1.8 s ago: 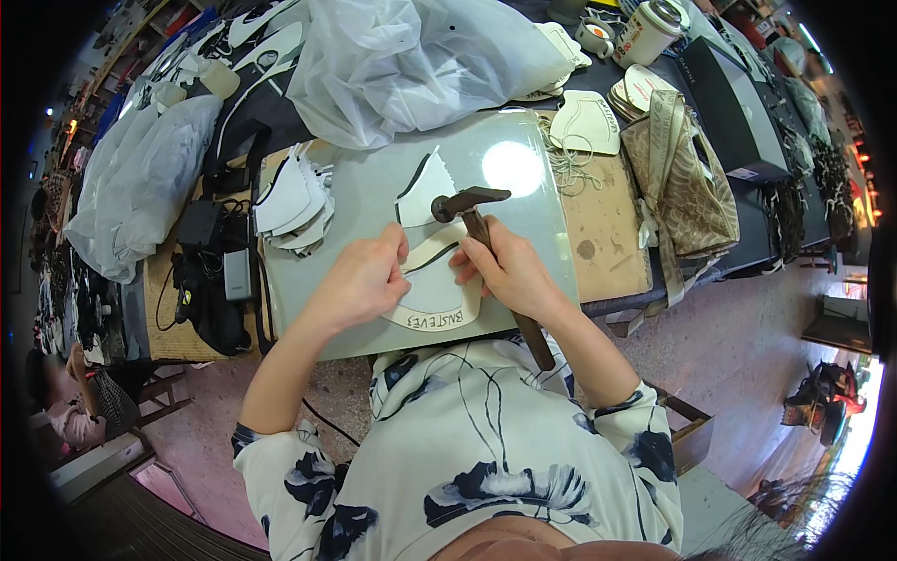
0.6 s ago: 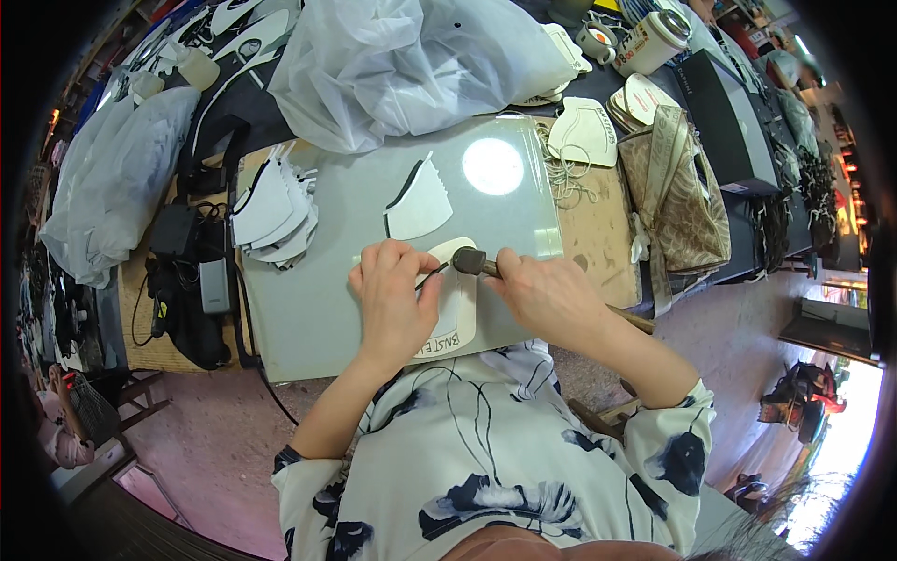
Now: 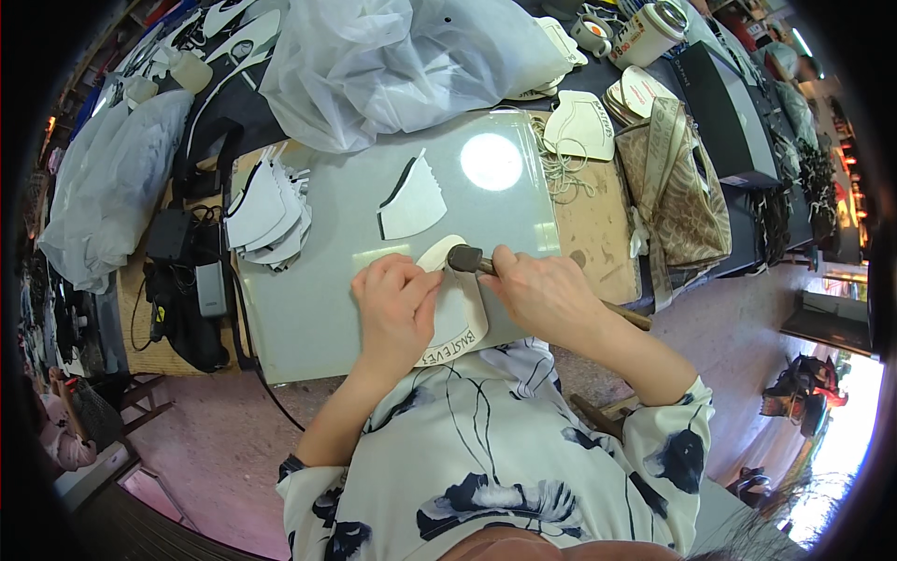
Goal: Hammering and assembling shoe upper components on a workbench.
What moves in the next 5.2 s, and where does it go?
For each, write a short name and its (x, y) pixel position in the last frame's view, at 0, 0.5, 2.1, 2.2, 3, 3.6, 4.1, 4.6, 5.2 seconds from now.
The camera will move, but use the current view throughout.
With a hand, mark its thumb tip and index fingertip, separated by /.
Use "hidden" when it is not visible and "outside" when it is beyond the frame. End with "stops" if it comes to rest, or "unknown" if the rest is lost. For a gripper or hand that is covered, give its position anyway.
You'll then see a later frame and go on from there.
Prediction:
wooden-handled hammer: (489, 265) (482, 265) (476, 281) (475, 281) (483, 277) (472, 282) (478, 284) (473, 294) (465, 302)
white shoe piece with black trim: (450, 302) (451, 303) (454, 308) (454, 309) (449, 307) (449, 309) (448, 311) (446, 316) (443, 320)
left hand: (431, 289)/(436, 275) (441, 286)/(439, 281) (435, 309)/(435, 291) (435, 310)/(435, 291) (426, 314)/(428, 300) (431, 310)/(430, 297) (424, 318)/(425, 307) (423, 316)/(423, 309) (420, 324)/(418, 316)
right hand: (487, 281)/(514, 272) (481, 282)/(510, 270) (475, 293)/(507, 285) (473, 293)/(505, 285) (477, 293)/(510, 286) (471, 299)/(500, 288) (474, 299)/(502, 287) (470, 310)/(498, 298) (466, 314)/(493, 302)

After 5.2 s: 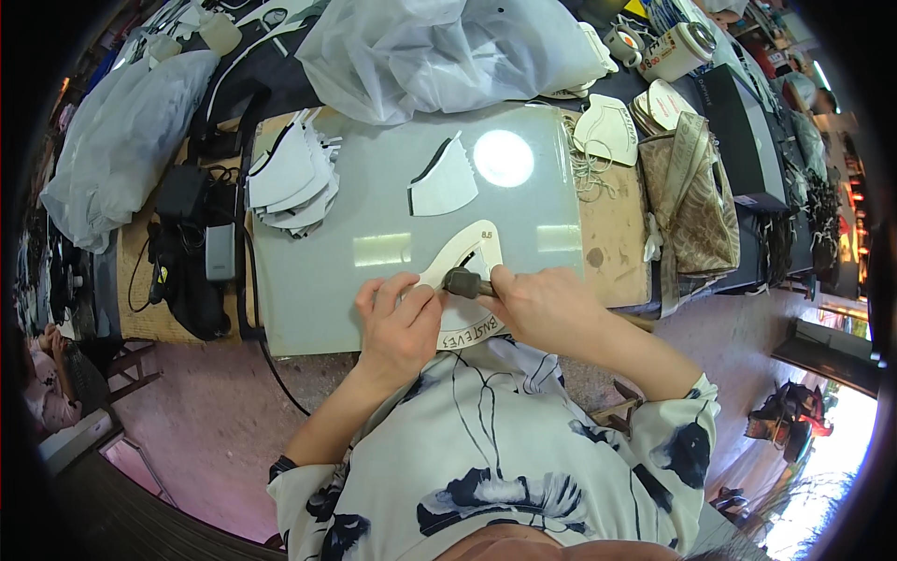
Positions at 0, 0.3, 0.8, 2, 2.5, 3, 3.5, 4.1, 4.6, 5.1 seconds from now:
wooden-handled hammer: (486, 288) (485, 289) (483, 291) (478, 297) (470, 302) (458, 305) (475, 297) (456, 299) (476, 277) (477, 289)
left hand: (437, 307)/(437, 298) (432, 305)/(433, 297) (431, 312)/(433, 303) (420, 319)/(424, 307) (421, 321)/(424, 305) (425, 318)/(418, 313) (419, 318)/(419, 300) (417, 318)/(401, 314) (416, 317)/(417, 304) (413, 317)/(414, 301)
right hand: (487, 299)/(514, 289) (483, 304)/(509, 291) (483, 305)/(509, 295) (477, 311)/(507, 297) (470, 316)/(501, 305) (456, 319)/(487, 308) (469, 312)/(501, 302) (453, 312)/(483, 301) (464, 294)/(498, 286) (467, 303)/(493, 292)

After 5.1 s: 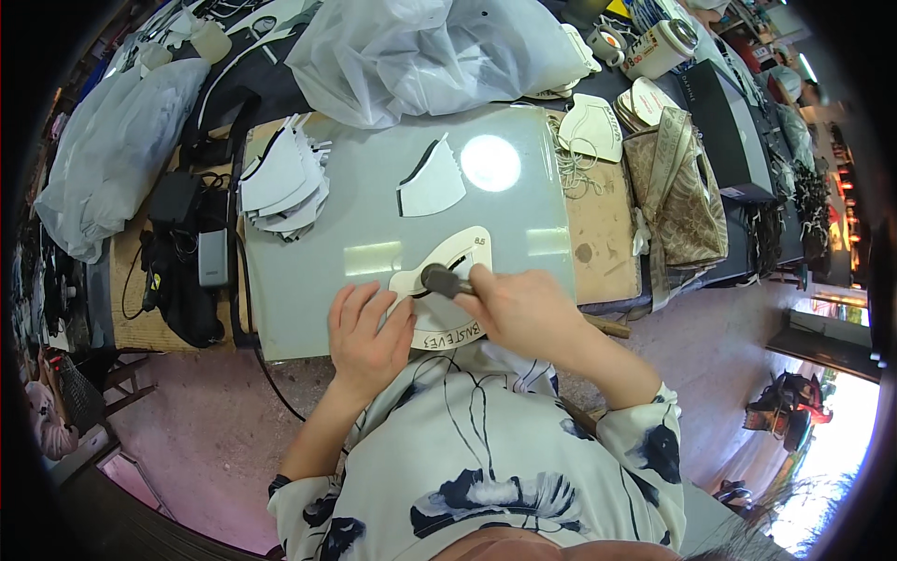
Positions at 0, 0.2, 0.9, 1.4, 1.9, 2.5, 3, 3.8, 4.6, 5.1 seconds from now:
wooden-handled hammer: (468, 288) (505, 263) (526, 239) (508, 241) (507, 238) (504, 241) (507, 249) (501, 235) (523, 244) (516, 237)
cream lettered shoe template: (447, 296) (446, 295) (446, 275) stops
white shoe piece with black trim: (447, 306) (446, 299) (449, 277) (444, 271) (440, 277) (421, 264) (481, 255) (458, 213) (268, 183) (268, 183)
white shoe piece with black trim: (432, 182) (432, 182) (432, 182) (432, 182) (432, 182) (432, 182) (432, 182) (432, 182) (422, 165) (419, 167)
left hand: (406, 317)/(407, 301) (404, 319)/(405, 301) (417, 299)/(413, 280) (468, 277)/(477, 265) (469, 275)/(478, 268) (425, 249)/(446, 237) (452, 235)/(484, 209) (432, 231)/(432, 218) (424, 186)/(396, 162) (429, 185)/(408, 132)
right hand: (459, 301)/(485, 290) (484, 282)/(513, 276) (505, 238)/(509, 256) (493, 243)/(497, 251) (493, 246)/(501, 252) (490, 246)/(496, 251) (468, 279)/(479, 239) (455, 247)/(468, 227) (502, 238)/(499, 237) (496, 234)/(493, 233)

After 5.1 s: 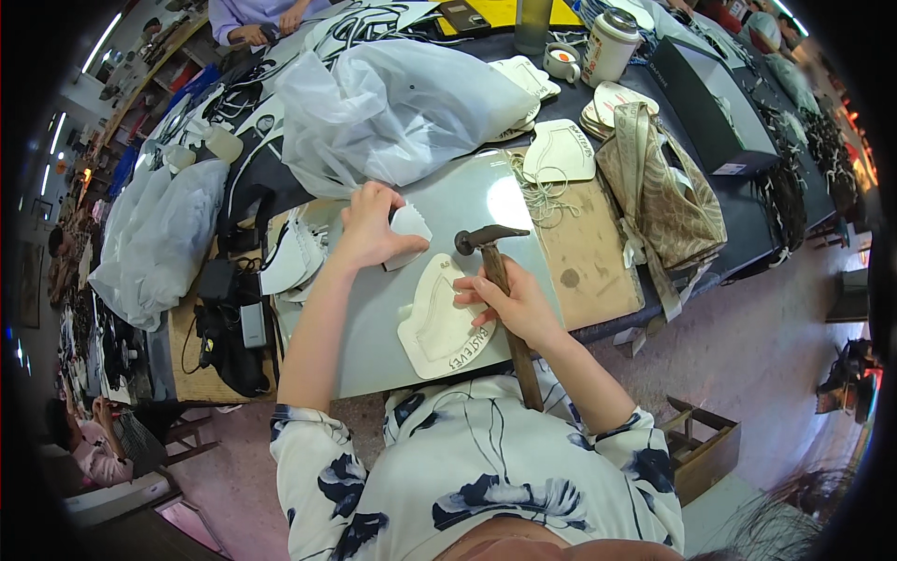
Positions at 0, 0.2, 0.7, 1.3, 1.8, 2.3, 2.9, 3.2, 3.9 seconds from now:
wooden-handled hammer: (498, 278) (497, 278) (503, 288) (503, 289) (490, 298) (489, 298) (491, 300) (505, 295) (493, 310)
white shoe piece with black trim: (408, 231) (404, 222) (449, 317) (452, 318) (450, 314) (440, 324) (442, 323) (449, 314) (432, 332)
left hand: (420, 245)/(395, 202) (419, 228)/(403, 201) (451, 322)/(433, 294) (448, 321)/(430, 291) (447, 324)/(431, 292) (423, 338)/(401, 305) (431, 346)/(417, 309) (465, 385)/(456, 328) (418, 323)/(416, 315)
right hand: (476, 279)/(477, 278) (475, 280)/(476, 281) (485, 291)/(493, 294) (485, 293)/(492, 297) (472, 305)/(475, 301) (474, 304)/(473, 300) (475, 304)/(476, 303) (490, 301)/(487, 297) (491, 325)/(516, 317)

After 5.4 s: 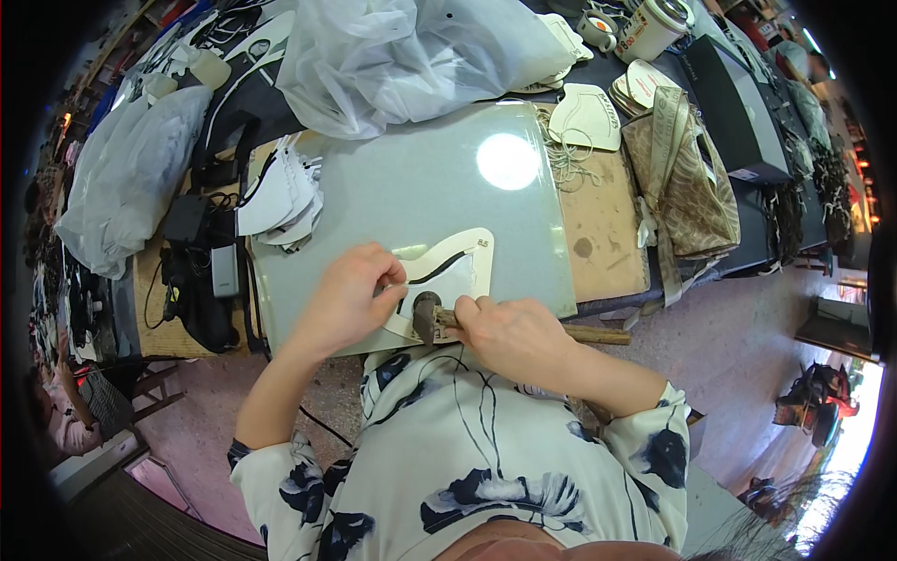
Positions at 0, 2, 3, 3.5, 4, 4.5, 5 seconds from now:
wooden-handled hammer: (451, 320) (441, 321) (579, 209) (583, 226) stops
left hand: (398, 287)/(396, 280) (390, 298)/(397, 287) (399, 296)/(407, 284) (456, 335)/(465, 316) (455, 333)/(469, 306) (450, 338)/(441, 301) (453, 328)/(449, 289)
right hand: (460, 329)/(482, 323) (445, 330)/(468, 321) (571, 220)/(589, 215) (492, 257)/(490, 248) (471, 269)/(472, 256) (446, 260)/(471, 256) (479, 267)/(481, 255)

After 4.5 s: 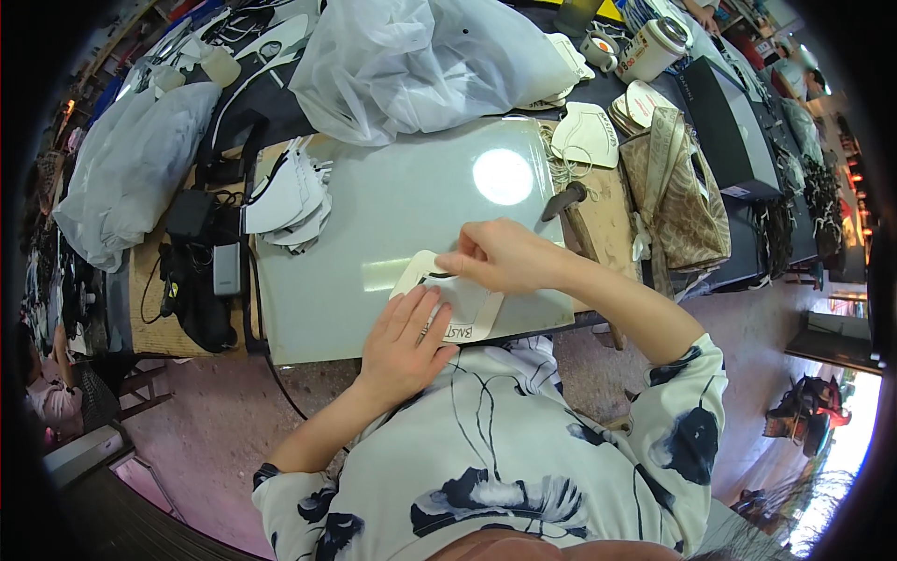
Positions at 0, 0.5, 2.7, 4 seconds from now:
left hand: (450, 345)/(444, 307) (454, 335)/(452, 297) (452, 326)/(449, 280) (450, 320)/(450, 278)
right hand: (450, 267)/(473, 265) (482, 275)/(484, 264) stops

